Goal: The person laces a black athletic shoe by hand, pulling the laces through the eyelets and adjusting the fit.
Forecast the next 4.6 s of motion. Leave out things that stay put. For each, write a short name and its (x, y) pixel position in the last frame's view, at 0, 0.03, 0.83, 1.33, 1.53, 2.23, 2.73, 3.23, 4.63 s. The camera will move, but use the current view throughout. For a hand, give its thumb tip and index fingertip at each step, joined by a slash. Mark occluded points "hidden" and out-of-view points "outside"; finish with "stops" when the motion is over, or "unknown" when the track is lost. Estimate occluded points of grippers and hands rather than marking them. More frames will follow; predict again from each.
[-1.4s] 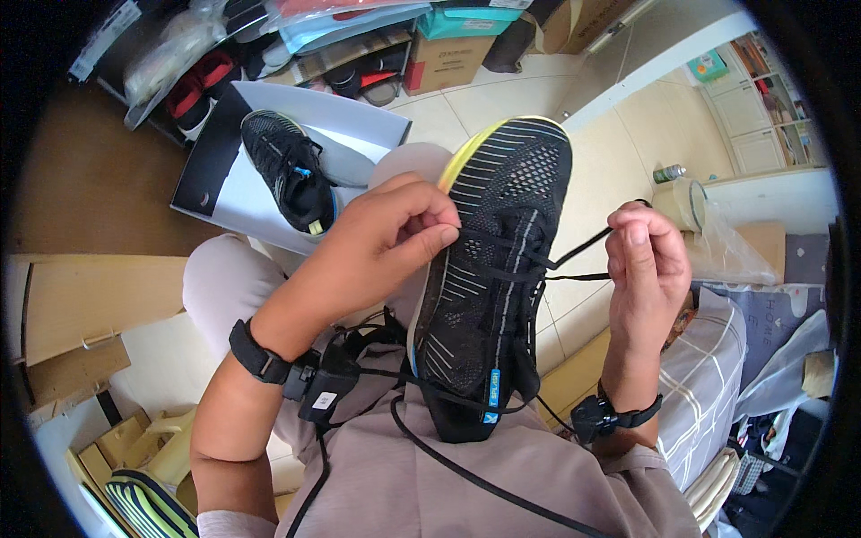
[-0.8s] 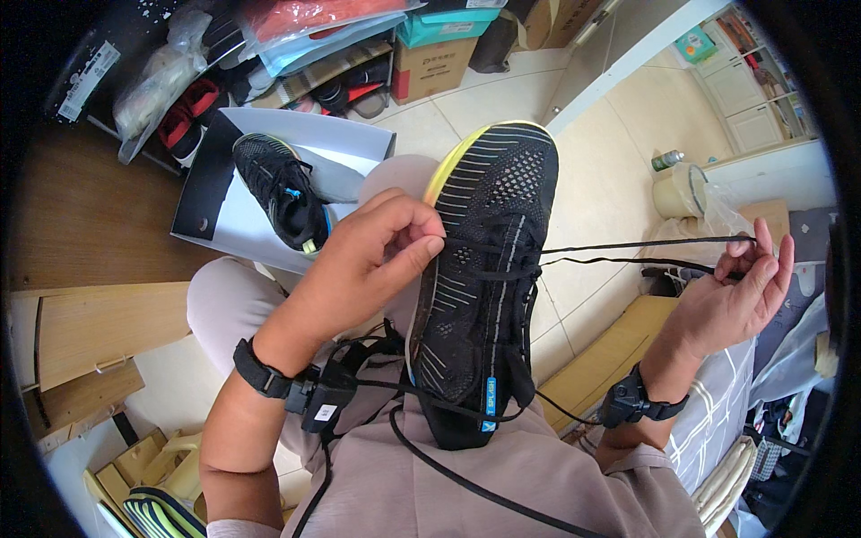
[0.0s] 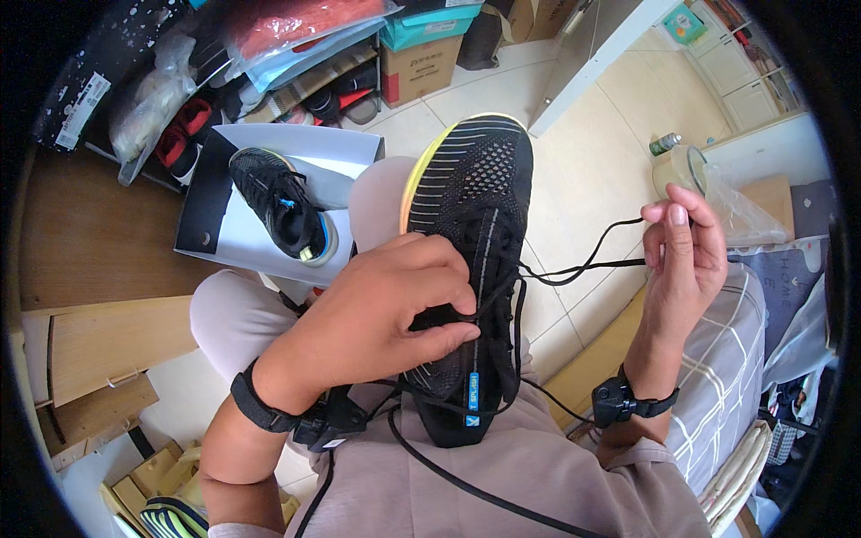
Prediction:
black athletic shoe: (470, 276) (470, 276) (469, 277) (474, 287) (475, 287) (341, 327) (348, 272) (458, 269) (503, 240)
black shoelace: (554, 276) (555, 276) (534, 263) (514, 274) (500, 268) (369, 250) (456, 337) (462, 262) (532, 153)
left hand: (465, 332)/(464, 310) (464, 332)/(463, 311) (471, 379)/(468, 354) (481, 269)/(484, 237) (467, 269)/(469, 258) (336, 320)/(346, 310) (447, 455)/(472, 464) (422, 302)/(424, 279) unknown
right hand: (672, 206)/(667, 184) (669, 209)/(664, 186) (576, 245)/(568, 243) (514, 246)/(514, 228) (518, 276)/(519, 245) (424, 304)/(428, 246) (398, 338)/(397, 276) (479, 280)/(477, 254) (538, 215)/(541, 199)

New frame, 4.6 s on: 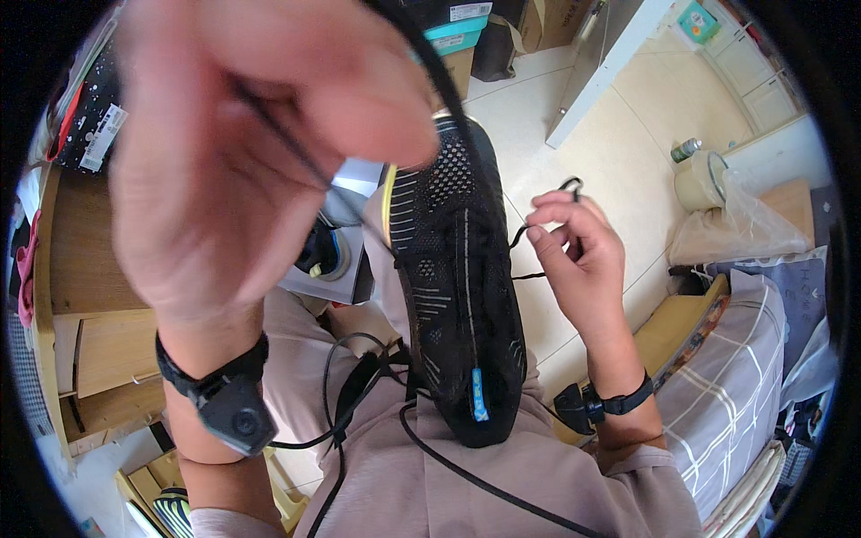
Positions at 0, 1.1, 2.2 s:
black athletic shoe: (455, 276) (446, 282) (445, 296)
black shoelace: (484, 188) (554, 253) (462, 194)
left hand: (106, 39)/(246, 58) (482, 350)/(481, 323) (451, 229)/(463, 249)
right hand: (528, 236)/(529, 221) (749, 149)/(726, 139) (455, 186)/(453, 131)

